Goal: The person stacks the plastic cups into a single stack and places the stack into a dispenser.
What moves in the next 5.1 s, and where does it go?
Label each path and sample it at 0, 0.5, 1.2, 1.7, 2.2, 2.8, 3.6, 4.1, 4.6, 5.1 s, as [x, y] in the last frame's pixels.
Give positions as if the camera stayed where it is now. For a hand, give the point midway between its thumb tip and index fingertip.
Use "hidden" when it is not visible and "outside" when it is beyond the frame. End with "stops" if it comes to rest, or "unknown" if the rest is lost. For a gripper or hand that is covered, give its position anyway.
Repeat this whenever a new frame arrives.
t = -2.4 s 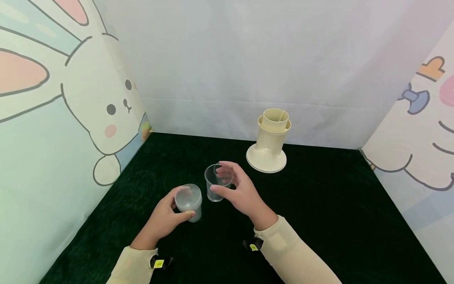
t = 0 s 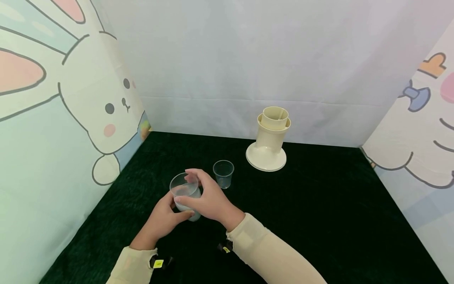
right hand: [180, 184] [184, 192] [185, 194] [189, 191] [205, 178] [225, 160] [230, 160] [228, 164] [225, 166] [224, 166]

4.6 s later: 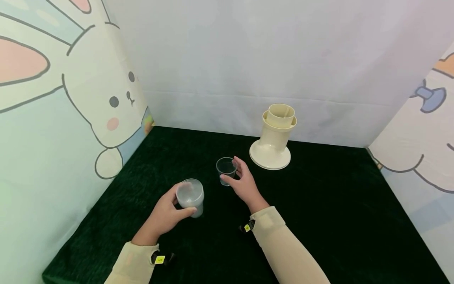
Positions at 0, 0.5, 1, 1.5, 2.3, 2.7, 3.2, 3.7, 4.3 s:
clear plastic cup: [226, 170] [225, 170] [225, 169] [223, 168] [219, 164] [201, 164] [185, 171] [185, 179] [189, 191]
right hand: [228, 165] [227, 165] [226, 163] [224, 162] [220, 156] [202, 156] [184, 162] [184, 171] [188, 186]

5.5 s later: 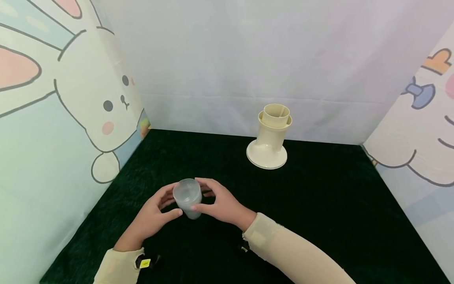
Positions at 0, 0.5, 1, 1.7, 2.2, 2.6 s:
stack of translucent plastic cups: [189, 198] [190, 195] [214, 175] [257, 111] [277, 85] [281, 91]
left hand: [179, 197] [181, 194] [206, 170] [253, 98] [276, 68] [280, 77]
right hand: [192, 193] [192, 191] [217, 170] [265, 99] [287, 69] [288, 79]

